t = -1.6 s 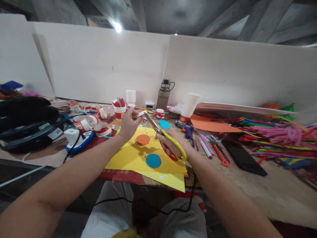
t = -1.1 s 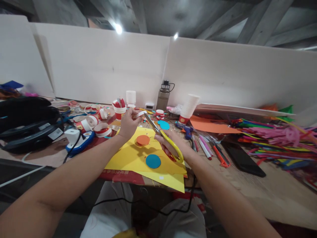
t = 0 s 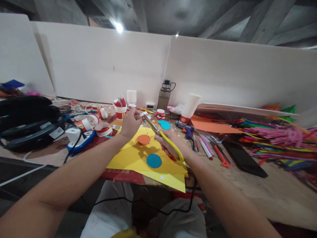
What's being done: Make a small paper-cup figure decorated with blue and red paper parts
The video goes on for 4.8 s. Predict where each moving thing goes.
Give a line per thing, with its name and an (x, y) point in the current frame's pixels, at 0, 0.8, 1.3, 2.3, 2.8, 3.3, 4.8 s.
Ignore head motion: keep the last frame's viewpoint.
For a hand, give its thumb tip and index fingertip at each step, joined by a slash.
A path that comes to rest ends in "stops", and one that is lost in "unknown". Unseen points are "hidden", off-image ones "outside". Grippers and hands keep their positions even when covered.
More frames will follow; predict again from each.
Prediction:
yellow and red scissors: (164, 137) (164, 138) (165, 137) (165, 130) (164, 132) stops
white paper cup base: (142, 115) (143, 115) (140, 116) (142, 118) (140, 119) (141, 120) (142, 122)
left hand: (142, 116)/(140, 116) (142, 117)/(140, 117) (144, 116)/(140, 114) (144, 114)/(143, 117) (143, 115)/(143, 116) (144, 115)/(143, 117) (145, 117)/(146, 120)
right hand: (153, 136)/(158, 141) (154, 136)/(159, 141) (156, 137)/(157, 138) (164, 133)/(164, 125) (165, 135)/(162, 126) (167, 136)/(162, 126) (166, 137)/(162, 127)

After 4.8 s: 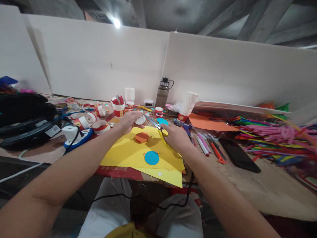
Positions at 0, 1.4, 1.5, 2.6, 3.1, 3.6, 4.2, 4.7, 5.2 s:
yellow and red scissors: (160, 130) (166, 135) stops
white paper cup base: (140, 120) (148, 130) (150, 133) (143, 120) (146, 118) (149, 119) (150, 120) (154, 123) (153, 127)
blue paper circle: (152, 157) (152, 157) (152, 157) (152, 157) (155, 144) (157, 130) (158, 132) (164, 127) (167, 125)
left hand: (144, 114)/(144, 117) (153, 125)/(151, 126) (156, 129)/(154, 129) (143, 121)/(143, 116) (144, 120)/(143, 115) (146, 122)/(146, 118) (148, 122)/(148, 118) (152, 126)/(152, 122) (153, 127)/(154, 126)
right hand: (164, 134)/(160, 125) (160, 128)/(158, 125) (157, 128)/(155, 126) (152, 161)/(147, 147) (158, 140)/(162, 149) (161, 131)/(160, 130) (163, 129)/(160, 131) (166, 124)/(166, 125) (167, 123)/(167, 124)

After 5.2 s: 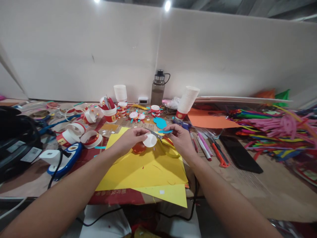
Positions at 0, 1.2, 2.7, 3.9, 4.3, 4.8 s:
white paper cup base: (150, 140) (155, 154) (153, 159) stops
blue paper circle: (165, 132) (163, 134) (161, 135) (153, 147) (161, 157) (144, 221)
left hand: (150, 137)/(151, 134) (155, 150)/(156, 148) (149, 133)/(147, 136) (155, 144)/(155, 140) (157, 155)/(155, 150) (139, 229)/(151, 216)
right hand: (165, 132)/(166, 131) (163, 135)/(163, 131) (163, 135)/(164, 134) (160, 146)/(152, 143) (162, 134)/(161, 133) (120, 146)/(120, 146)

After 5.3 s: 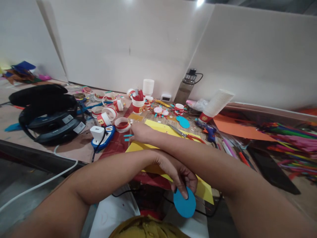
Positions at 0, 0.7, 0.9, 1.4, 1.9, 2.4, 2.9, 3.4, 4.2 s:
blue paper circle: (185, 202) (185, 201) (186, 201) (186, 201) (188, 188) (186, 157) (187, 154) (177, 127) (176, 129)
blue paper strip: (127, 136) (123, 133) (121, 132) (118, 130) (161, 113) (189, 135) (180, 139) (185, 141) (183, 142)
blue paper strip: (127, 140) (127, 140) (127, 140) (143, 131) (163, 119) (192, 141) (187, 143) (181, 146) (181, 146)
left hand: (178, 203)/(189, 196) (179, 202)/(189, 196) (180, 202)/(188, 195) (183, 202)/(191, 194) (189, 187)/(190, 180) (188, 157)/(183, 151) (189, 153)/(183, 148) (181, 125)/(173, 123) (181, 127)/(173, 125)

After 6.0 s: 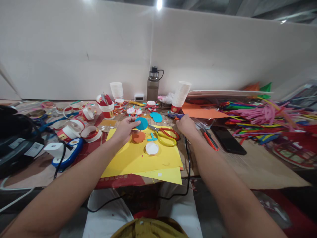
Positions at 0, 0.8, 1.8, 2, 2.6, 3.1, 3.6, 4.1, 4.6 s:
blue paper circle: (141, 124) (144, 132) (138, 121) stops
blue hot glue gun: (178, 117) (177, 113) (164, 116) (164, 117) (164, 117) (164, 117) (165, 117) (170, 114) (183, 117)
left hand: (142, 121)/(138, 121) (148, 131)/(147, 127) (139, 119)/(136, 119) (140, 120)/(136, 119) stops
right hand: (179, 121)/(185, 118) (172, 118)/(173, 116) (162, 121)/(161, 118) (161, 122)/(159, 118) (161, 123)/(159, 113) (160, 123)/(158, 113) (160, 123)/(159, 113) (167, 119)/(167, 119) (179, 120)/(179, 123)

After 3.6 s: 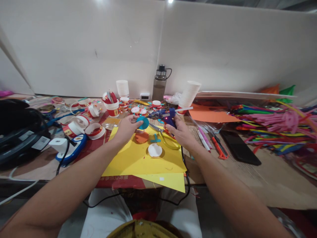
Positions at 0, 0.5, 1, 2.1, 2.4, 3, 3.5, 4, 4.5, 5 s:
blue paper circle: (143, 122) (144, 123) (143, 122) (142, 122) (143, 122) (143, 123) (147, 127) (149, 130) stops
blue paper strip: (156, 137) (156, 137) (156, 137) hidden hidden (153, 127) (162, 118) (158, 122) stops
blue hot glue gun: (170, 119) (176, 116) (190, 119) (190, 127) stops
left hand: (146, 122)/(142, 120) (147, 122)/(143, 121) (146, 121)/(142, 120) (146, 120)/(141, 119) (145, 120)/(142, 119) (145, 122)/(141, 120) (150, 126)/(148, 123) (152, 128)/(151, 125) (153, 129)/(151, 126) (153, 128)/(150, 128)
right hand: (165, 124)/(164, 114) (172, 120)/(172, 121) (185, 122)/(185, 125) (155, 140)/(153, 139) (156, 141)/(154, 140) (153, 133)/(156, 132) (156, 121)/(158, 121) (154, 125)/(155, 123) (154, 126)/(154, 125) (153, 127)/(153, 126)

